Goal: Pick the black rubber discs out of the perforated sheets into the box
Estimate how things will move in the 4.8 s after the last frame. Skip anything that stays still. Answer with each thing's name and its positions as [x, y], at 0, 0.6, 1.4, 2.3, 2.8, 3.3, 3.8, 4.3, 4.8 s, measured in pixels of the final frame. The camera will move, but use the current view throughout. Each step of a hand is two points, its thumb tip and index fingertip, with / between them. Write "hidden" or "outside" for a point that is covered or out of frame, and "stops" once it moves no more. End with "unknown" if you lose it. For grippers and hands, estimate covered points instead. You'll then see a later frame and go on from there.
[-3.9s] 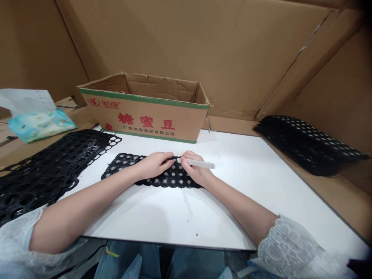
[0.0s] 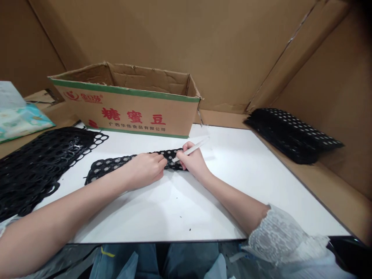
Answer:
left hand: [162, 168]/[160, 170] [163, 169]/[159, 171] [163, 168]/[159, 172] [161, 170]/[162, 170] [158, 167]/[160, 167] [167, 173]/[168, 172] [165, 172]/[160, 170] [162, 174]/[158, 164] [165, 164]/[154, 163]
right hand: [179, 153]/[186, 152] [176, 158]/[182, 156] [177, 157]/[183, 156] [179, 156]/[183, 154] [177, 157]/[183, 156] [182, 145]/[187, 149] [182, 146]/[184, 148] [178, 148]/[181, 153] [176, 151]/[178, 156]

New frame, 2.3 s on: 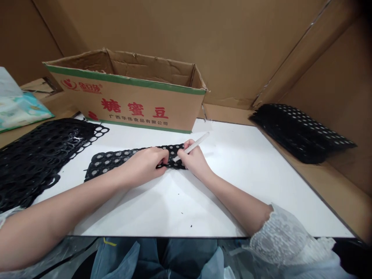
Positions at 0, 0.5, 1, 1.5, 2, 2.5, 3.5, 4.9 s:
black perforated rubber sheet: [139, 162] [139, 162] [141, 163] [143, 164] [144, 163] [144, 166] [142, 168] [140, 169]
white pen-shaped tool: [192, 146] [191, 147] [201, 144] [201, 144] [195, 145] [192, 147] [195, 144] [196, 150]
left hand: [163, 165]/[164, 165] [159, 162]/[162, 162] [169, 169]/[170, 167] [166, 167]/[162, 165] [163, 169]/[159, 159] [166, 159]/[156, 158] [164, 154]/[163, 155] [169, 154]/[160, 158]
right hand: [181, 151]/[186, 149] [180, 152]/[185, 152] [185, 140]/[189, 145] [184, 141]/[186, 143] [181, 144]/[184, 149] [179, 146]/[180, 152] [180, 148]/[183, 153] [177, 148]/[180, 159]

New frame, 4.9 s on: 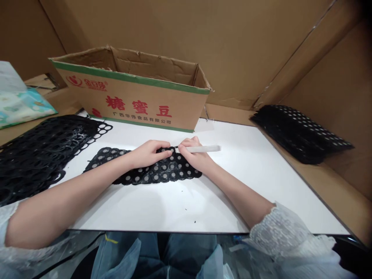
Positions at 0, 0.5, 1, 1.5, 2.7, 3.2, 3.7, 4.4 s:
white pen-shaped tool: [199, 149] [197, 154] [192, 156] [195, 154] [204, 145] [199, 149] [198, 151] [197, 152]
left hand: [172, 152]/[163, 156] [172, 161]/[164, 160] [172, 156]/[166, 157] [169, 150]/[165, 151] [168, 148]/[172, 143] [172, 160]/[177, 152] [170, 160]/[170, 158] [170, 161]/[170, 166]
right hand: [180, 146]/[183, 157] [177, 154]/[182, 163] [175, 149]/[179, 157] [176, 156]/[179, 164] [185, 143]/[183, 154] [178, 149]/[179, 161] [179, 151]/[187, 162] [177, 151]/[185, 162]

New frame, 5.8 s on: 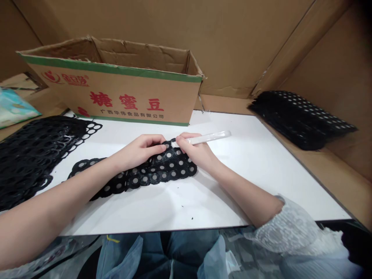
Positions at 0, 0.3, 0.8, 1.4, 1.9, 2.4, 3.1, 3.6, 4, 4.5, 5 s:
white pen-shaped tool: [202, 139] [201, 139] [190, 143] [200, 137] [198, 142] [190, 151] [198, 139] [198, 146] [184, 153] [195, 142] [197, 142]
left hand: [168, 146]/[166, 153] [168, 145]/[164, 153] [166, 144]/[159, 150] [170, 152]/[163, 153] [169, 150]/[166, 154] [169, 149]/[163, 153] [168, 151]/[168, 152] [168, 151]/[168, 151] [169, 148]/[166, 151] [165, 145]/[164, 145] [167, 154]/[164, 155]
right hand: [180, 138]/[185, 151] [179, 137]/[185, 150] [173, 135]/[176, 144] [178, 137]/[186, 151] [175, 141]/[187, 151] [172, 143]/[177, 151] [176, 139]/[183, 150] [174, 142]/[180, 154] [170, 142]/[172, 148] [174, 143]/[183, 155] [174, 141]/[183, 153]

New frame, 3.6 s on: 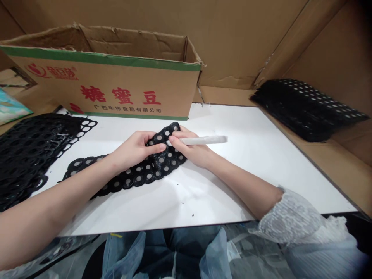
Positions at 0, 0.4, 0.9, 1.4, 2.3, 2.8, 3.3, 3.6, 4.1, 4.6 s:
white pen-shaped tool: [198, 141] [184, 149] [195, 137] [196, 137] [187, 146] [196, 136] [198, 134] [196, 136] [192, 146] [191, 142]
left hand: [167, 147]/[167, 147] [167, 144]/[164, 147] [163, 140]/[163, 141] [166, 150]/[162, 151] [167, 145]/[168, 142] [163, 143]/[164, 141] [164, 148]/[162, 146] [165, 151]/[161, 145] [163, 150]/[160, 149] [166, 147]/[165, 146]
right hand: [172, 137]/[180, 150] [169, 137]/[171, 143] [173, 138]/[182, 150] [173, 137]/[182, 148] [168, 137]/[172, 144] [172, 137]/[179, 151] [174, 133]/[177, 148] [172, 137]/[178, 151] [167, 143]/[178, 152] [171, 137]/[181, 146]

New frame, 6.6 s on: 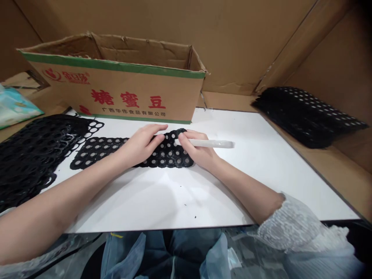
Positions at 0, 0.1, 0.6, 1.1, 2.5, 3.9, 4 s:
left hand: [164, 136]/[170, 130] [168, 139]/[173, 134] [169, 141]/[161, 148] [170, 143]/[161, 151] [170, 140]/[162, 148] [173, 148]/[166, 151] [173, 148]/[166, 150]
right hand: [181, 135]/[188, 150] [182, 134]/[188, 149] [183, 131]/[188, 147] [181, 133]/[188, 146] [180, 135]/[179, 146] [177, 139]/[187, 141] [177, 140]/[187, 142]

